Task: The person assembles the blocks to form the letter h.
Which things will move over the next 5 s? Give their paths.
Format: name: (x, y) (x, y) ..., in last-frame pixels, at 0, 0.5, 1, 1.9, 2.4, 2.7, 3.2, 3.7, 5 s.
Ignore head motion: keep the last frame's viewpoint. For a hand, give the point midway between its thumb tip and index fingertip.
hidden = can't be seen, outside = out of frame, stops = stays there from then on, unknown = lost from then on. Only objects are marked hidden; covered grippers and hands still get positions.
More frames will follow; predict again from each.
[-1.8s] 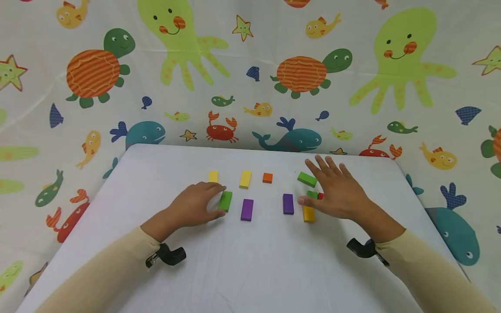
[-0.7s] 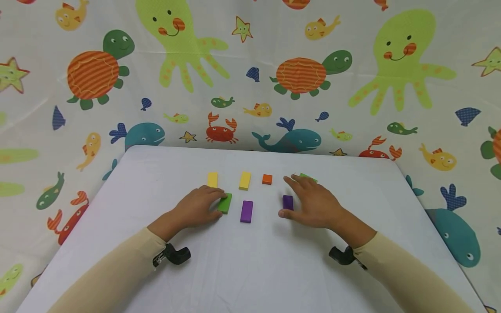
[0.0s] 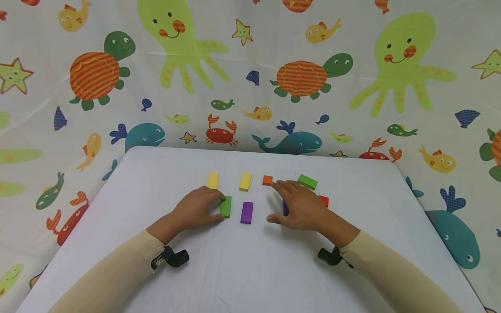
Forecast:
green rectangular block: (225, 206) (228, 212) (228, 223) (230, 239) (230, 240) stops
purple rectangular block: (247, 212) (247, 212) (247, 212) (247, 212) (247, 212) (248, 214) (247, 214) (239, 216) (234, 220)
left hand: (219, 210) (222, 217) (222, 228) (225, 244) (224, 247) stops
right hand: (265, 201) (260, 206) (255, 210) (247, 215) (244, 216) (245, 217) (244, 218) (236, 220) (231, 225)

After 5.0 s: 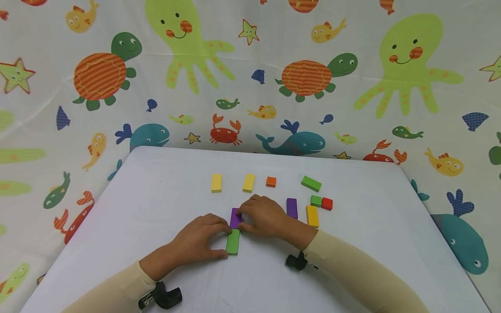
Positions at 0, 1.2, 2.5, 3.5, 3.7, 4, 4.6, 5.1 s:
light yellow rectangular block: (249, 183) (249, 183) (247, 184) (238, 198) stops
right hand: (233, 222) (244, 191) (244, 186) (235, 199) (236, 200) (236, 201) (235, 200) (229, 187)

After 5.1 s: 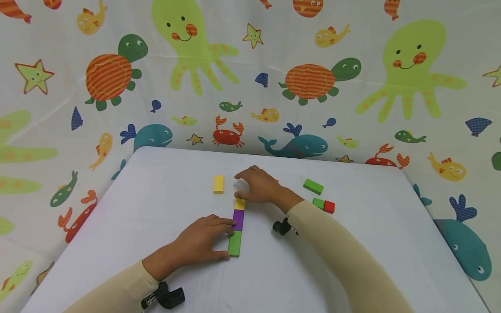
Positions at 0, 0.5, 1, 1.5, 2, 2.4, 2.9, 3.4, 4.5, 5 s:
light yellow rectangular block: (218, 184) (218, 184) (218, 184) (219, 183) (232, 180) (241, 182) (244, 184) stops
right hand: (230, 188) (223, 184) (216, 185) (217, 185) (229, 182) (238, 184) (241, 187) (242, 188) (260, 191) (277, 195)

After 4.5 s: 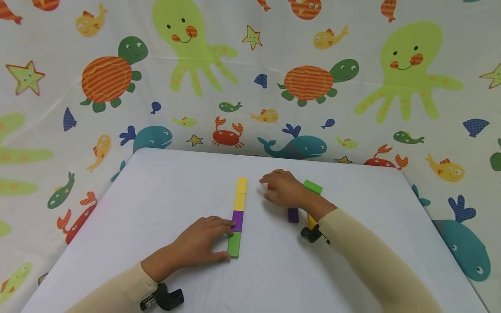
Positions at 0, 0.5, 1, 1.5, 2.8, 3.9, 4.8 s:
dark purple rectangular block: (294, 214) (294, 214) (294, 214) (293, 211) (290, 222) (284, 240) (283, 243)
right hand: (257, 190) (274, 195) (288, 208) (290, 217) (289, 228) (282, 246) (281, 250)

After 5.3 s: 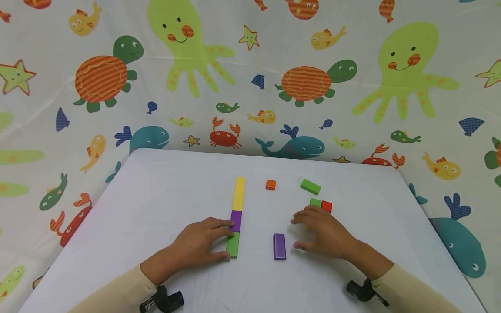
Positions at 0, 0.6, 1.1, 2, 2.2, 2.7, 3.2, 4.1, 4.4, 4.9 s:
golden yellow rectangular block: (310, 217) (310, 217) (312, 219) (305, 218) (300, 217) (289, 218) (282, 219) (279, 223) stops
right hand: (289, 237) (307, 225) (309, 225) (302, 222) (297, 221) (284, 221) (277, 224) (274, 227) (274, 229) (273, 239)

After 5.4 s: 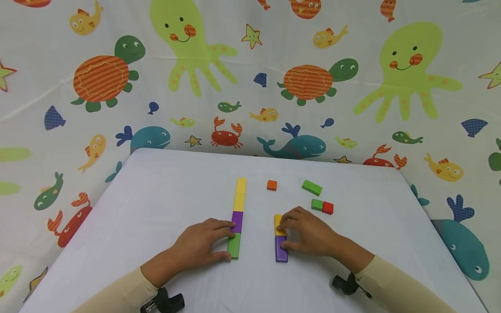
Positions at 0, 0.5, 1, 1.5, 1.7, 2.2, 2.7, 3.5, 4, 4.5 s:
green rectangular block: (312, 187) (312, 187) (312, 187) (312, 187) (312, 187) (312, 187) (308, 186) (278, 194) (262, 193) (259, 190)
right hand: (275, 241) (278, 234) (299, 200) (309, 192) (311, 191) (311, 190) (307, 188) (276, 195) (263, 196) (257, 195)

